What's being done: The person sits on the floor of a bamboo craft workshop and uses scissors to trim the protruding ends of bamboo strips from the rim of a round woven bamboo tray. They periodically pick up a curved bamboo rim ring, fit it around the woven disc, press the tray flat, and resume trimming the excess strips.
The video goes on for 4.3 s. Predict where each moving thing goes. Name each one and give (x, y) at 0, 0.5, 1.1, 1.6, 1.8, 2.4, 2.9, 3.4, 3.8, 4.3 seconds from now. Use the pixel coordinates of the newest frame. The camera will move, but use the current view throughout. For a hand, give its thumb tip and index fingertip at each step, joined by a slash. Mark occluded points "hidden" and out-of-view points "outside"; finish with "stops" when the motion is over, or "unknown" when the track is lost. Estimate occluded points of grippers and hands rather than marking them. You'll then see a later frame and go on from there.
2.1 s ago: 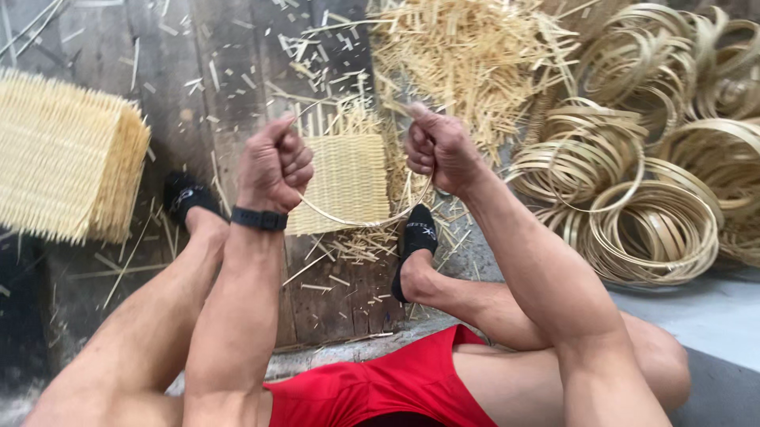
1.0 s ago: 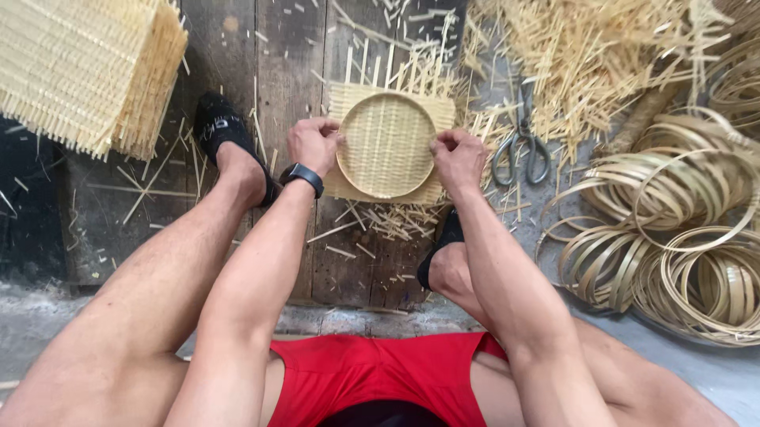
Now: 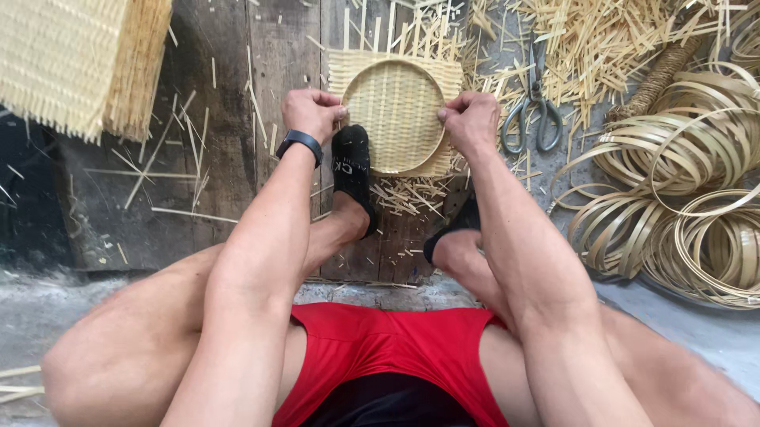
thin bamboo rim ring: (392, 116) (394, 116) (404, 110) (396, 119) (397, 119) hidden hidden hidden hidden (408, 130)
woven bamboo mat: (393, 114) (393, 114) (408, 112) (396, 121) (396, 120) (405, 98) (405, 105) (406, 117) (405, 121) (408, 129)
round wooden mold with knob: hidden hidden hidden hidden hidden (404, 110) (404, 112) (403, 120) (400, 122) (407, 129)
large metal scissors: (533, 97) (533, 97) (533, 97) (533, 97) (533, 97) (533, 97) (526, 122) (507, 122) (485, 134) (474, 125)
left hand: (343, 109)/(336, 103) (341, 106)/(337, 99) (399, 63)/(399, 60) (392, 62)/(392, 60) (390, 52)/(375, 41) (398, 150)/(424, 131) (429, 141)/(425, 88) (423, 151)/(396, 89) (406, 158)/(406, 91) (418, 163)/(428, 106)
right hand: (443, 111)/(449, 106) (440, 114)/(449, 107) (378, 170)/(369, 121) (413, 65)/(409, 71) (423, 53)/(421, 64) (531, 132)/(538, 123) (507, 149)/(514, 139) (480, 141)/(481, 151) (467, 153)/(486, 161) (499, 134)/(506, 127)

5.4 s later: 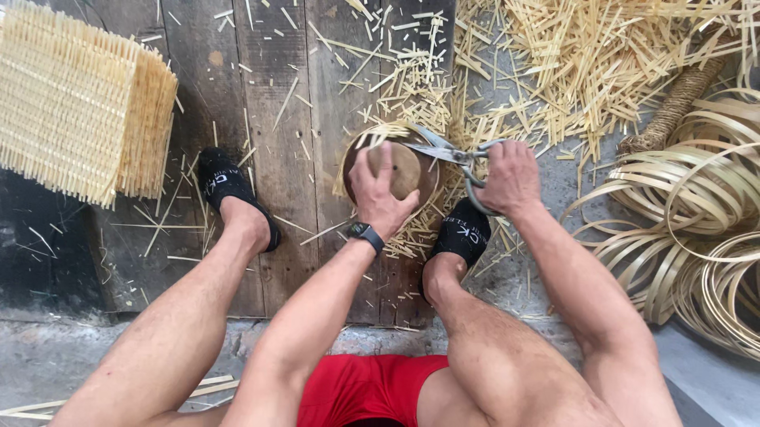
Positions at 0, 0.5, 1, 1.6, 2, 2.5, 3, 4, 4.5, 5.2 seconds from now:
thin bamboo rim ring: (391, 176) (392, 172) (392, 172) (392, 173) (394, 177) (393, 175) (397, 178) (397, 182) (402, 196) (400, 195)
round wooden mold with knob: (391, 174) (392, 172) (392, 172) (392, 173) (394, 177) (393, 176) (397, 178) (397, 182) (402, 198) (400, 195)
large metal scissors: (461, 159) (453, 153) (458, 154) (466, 157) (463, 160) (463, 161) (459, 155) (530, 135) (533, 130) (533, 130)
left hand: (416, 193)/(384, 136) (416, 196)/(392, 137) (398, 210)/(416, 152) (419, 202)/(412, 145) (405, 217)/(426, 168) (422, 201)/(405, 150) (419, 207)/(420, 156) (415, 180)/(389, 142) (411, 150)/(403, 147) (363, 184)/(354, 178)
right hand: (477, 176)/(497, 159) (472, 171)/(492, 158) (480, 166)/(497, 162) (483, 171)/(500, 156) (474, 171)/(498, 160) (480, 181)/(500, 166) (479, 174)/(500, 163) (516, 169)/(557, 147) (438, 182)/(443, 185) (439, 188)/(443, 188)

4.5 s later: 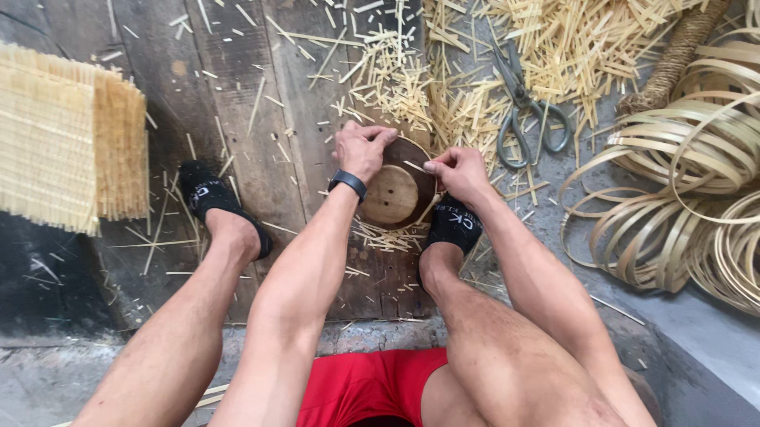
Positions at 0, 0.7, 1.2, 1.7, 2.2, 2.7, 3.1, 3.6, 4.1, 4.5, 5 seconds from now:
thin bamboo rim ring: (391, 183) (389, 182) (381, 160) (376, 141) (399, 148) (359, 157) (349, 178) hidden hidden hidden hidden
woven bamboo mat: hidden hidden hidden (371, 137) (399, 146) (359, 157) (349, 178) hidden hidden hidden hidden
round wooden mold with knob: (391, 185) (389, 182) (380, 160) (385, 151) (405, 165) (409, 170) (460, 157) (402, 157) (374, 146) (365, 134) (365, 135)
woven bamboo mat: (45, 140) (45, 140) (45, 140) (45, 140) (45, 140) (45, 140) (45, 140) (45, 140) (45, 140) (10, 115) (65, 119)
left hand: (394, 134)/(386, 131) (350, 174)/(342, 169) (378, 206)/(381, 199) (356, 193)/(346, 166) (389, 166)/(380, 142) (333, 138)/(340, 126) (315, 169)/(321, 172) (368, 148)/(371, 141) (105, 132)/(40, 110) (81, 132)/(84, 144) (143, 161)/(97, 135)
right hand: (426, 164)/(432, 167) (428, 170)/(433, 170) (421, 182)/(423, 186) (413, 169)/(432, 145) (385, 187)/(418, 152) (427, 188)/(426, 149) (484, 177)/(472, 154) (447, 144)/(416, 146) (419, 159)/(412, 169) (411, 145)/(406, 154) (414, 153)/(408, 165)

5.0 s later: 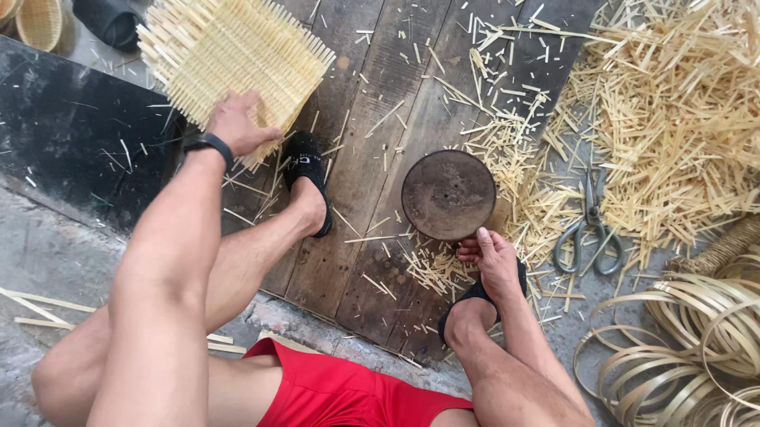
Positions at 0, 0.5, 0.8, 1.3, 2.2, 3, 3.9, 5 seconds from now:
woven bamboo mat: (247, 71) (451, 155) (455, 201) (440, 209) (452, 209) stops
thin bamboo rim ring: hidden hidden hidden hidden (606, 290) (486, 203) (451, 205) (450, 205)
left hand: (275, 128)/(254, 92) (387, 219)/(421, 204) (410, 221)/(410, 195) (392, 196)/(388, 181) (558, 219)/(561, 218) (412, 142)/(432, 167) (406, 190)/(405, 181) (407, 190)/(401, 182)
right hand: (484, 230)/(471, 237) (524, 226)/(507, 220) (489, 222)/(495, 218) (500, 243)/(517, 235) (736, 312)/(702, 311) (591, 200)/(560, 207) (496, 217)/(505, 209) (494, 217)/(505, 212)

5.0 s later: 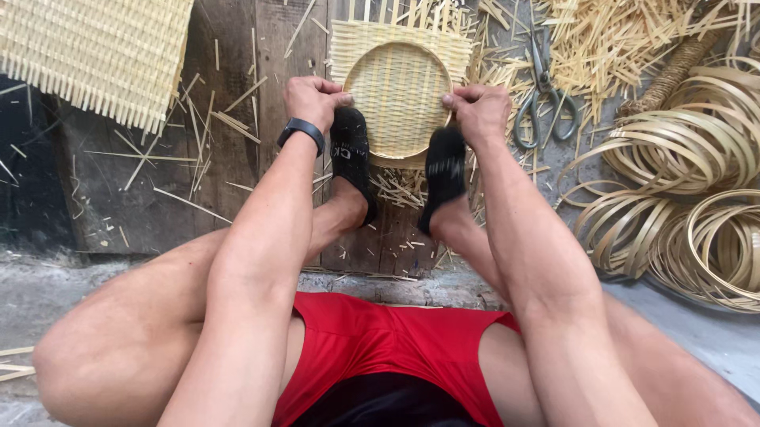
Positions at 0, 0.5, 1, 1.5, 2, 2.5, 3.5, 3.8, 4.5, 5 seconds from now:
round wooden mold with knob: hidden hidden hidden hidden (411, 99) (400, 110) (402, 109) (414, 117) stops
large metal scissors: (543, 90) (543, 90) (543, 90) (543, 90) (543, 90) (541, 103) (506, 136) (480, 129) (466, 106) (464, 105)
woven bamboo mat: (398, 95) (408, 88) (399, 98) (403, 101) (422, 92) (407, 101) (409, 106) (420, 116) (414, 122) (410, 117)
thin bamboo rim ring: (398, 101) (404, 98) (399, 103) (402, 105) hidden hidden hidden hidden (409, 123) (410, 121)
left hand: (348, 98)/(339, 91) (407, 49)/(409, 38) (404, 48)/(403, 48) (400, 52)/(393, 52) (395, 138)/(421, 127) (434, 119)/(408, 69) (429, 134)/(410, 73) (438, 145)/(431, 85) (418, 157)/(439, 101) (425, 150)/(418, 80)
right hand: (445, 99)/(455, 91) (372, 148)/(373, 95) (407, 76)/(412, 50) (459, 26)/(450, 31) (548, 138)/(551, 130) (526, 143)/(541, 127) (482, 155)/(505, 161) (497, 155)/(514, 142) (485, 129)/(506, 117) (492, 122)/(504, 120)

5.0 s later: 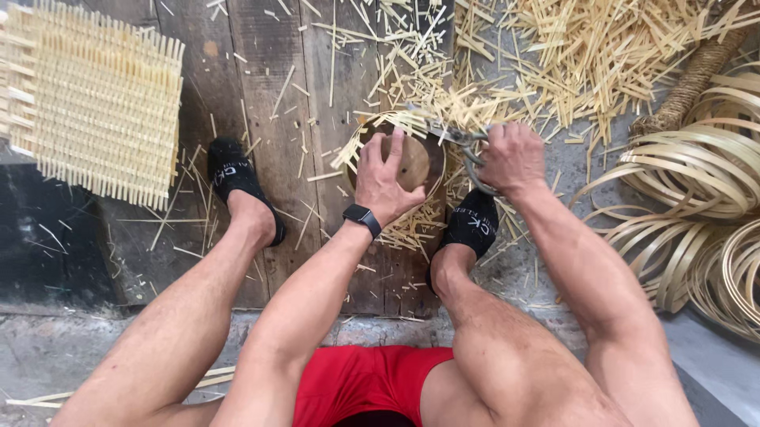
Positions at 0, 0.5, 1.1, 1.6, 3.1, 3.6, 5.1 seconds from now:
large metal scissors: (457, 138) (464, 137) (469, 135) (454, 135) (472, 148) (494, 143) (553, 112)
left hand: (417, 190)/(398, 125) (406, 204)/(418, 138) (427, 180)/(384, 128) (412, 200)/(415, 139) (419, 199)/(410, 133) (403, 205)/(423, 152) (374, 132)/(369, 125)
right hand: (491, 150)/(504, 147) (492, 146)/(506, 140) (481, 154)/(507, 137) (483, 154)/(504, 139) (492, 154)/(513, 148) (500, 152)/(519, 149) (446, 174)/(454, 172)

